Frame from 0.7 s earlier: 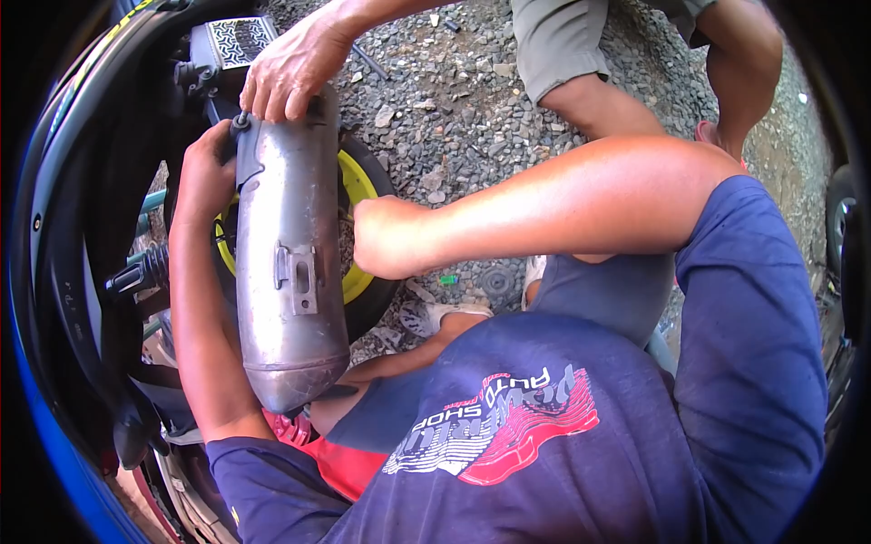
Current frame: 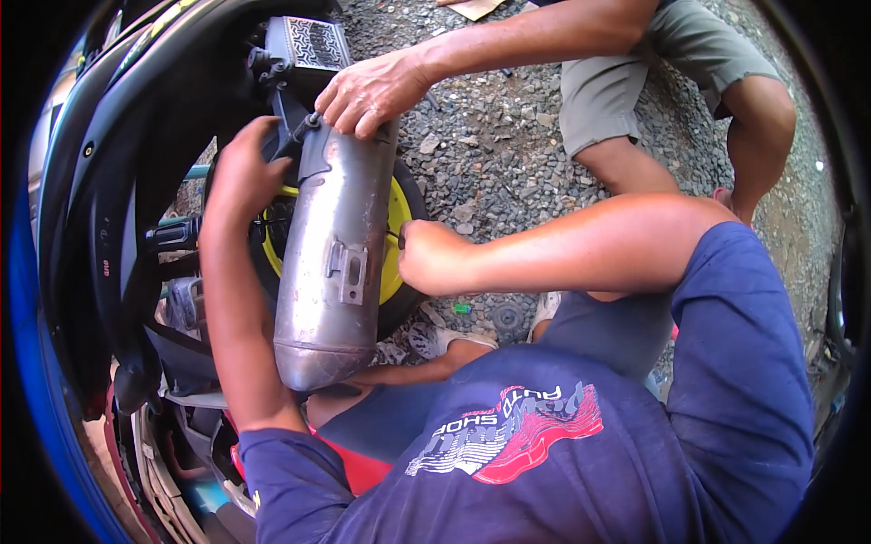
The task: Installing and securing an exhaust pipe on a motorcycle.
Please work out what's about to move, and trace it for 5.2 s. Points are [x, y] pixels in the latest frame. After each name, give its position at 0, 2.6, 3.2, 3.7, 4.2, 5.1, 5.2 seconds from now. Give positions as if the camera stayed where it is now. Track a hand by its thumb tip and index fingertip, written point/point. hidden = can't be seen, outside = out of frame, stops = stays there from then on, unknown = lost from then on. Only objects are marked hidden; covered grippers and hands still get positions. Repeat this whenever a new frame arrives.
yellow-handled wrench: [397, 238] [469, 263] [474, 252] [473, 255] [469, 256] stops
right hand: [410, 256]/[409, 254] [410, 243]/[422, 250] [422, 234]/[415, 237] [421, 238]/[413, 240] stops

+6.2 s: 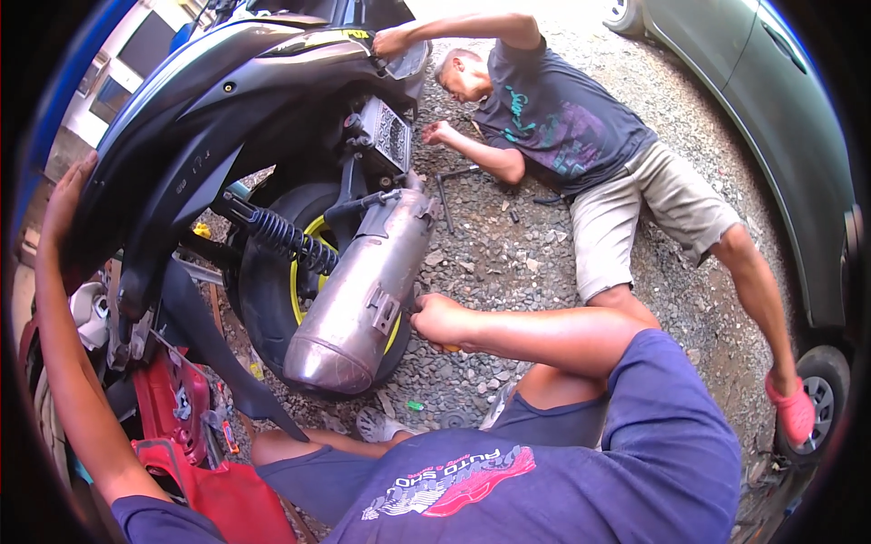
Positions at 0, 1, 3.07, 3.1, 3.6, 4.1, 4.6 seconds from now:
yellow-handled wrench: [446, 344] [447, 324] [443, 318] [444, 318] [441, 311] [433, 328] [426, 343]
left hand: [86, 160]/[93, 154] [83, 165]/[92, 162] [70, 178]/[79, 169] [70, 177]/[80, 169] [65, 176]/[75, 167] stops

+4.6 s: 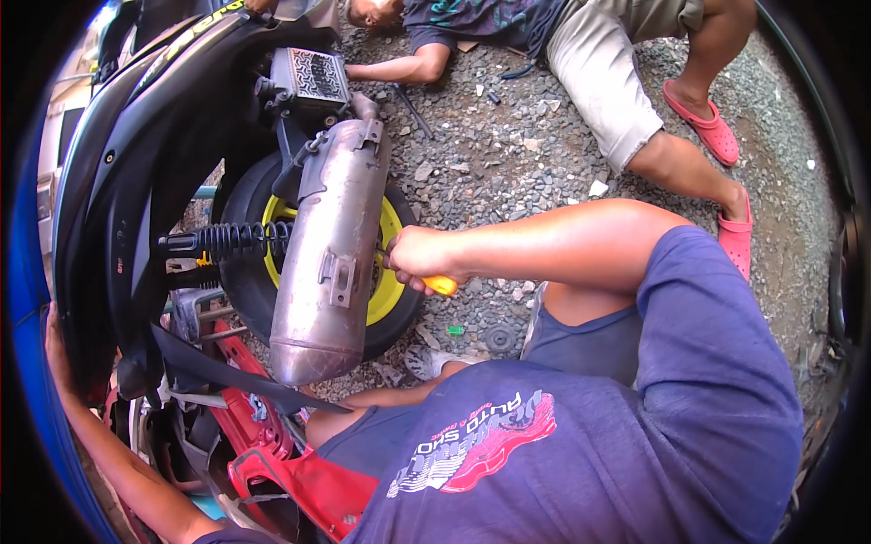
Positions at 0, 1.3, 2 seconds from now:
yellow-handled wrench: [426, 279] [430, 298] [442, 292]
left hand: [52, 317]/[56, 301] [51, 338]/[46, 321] [200, 256]/[159, 210]

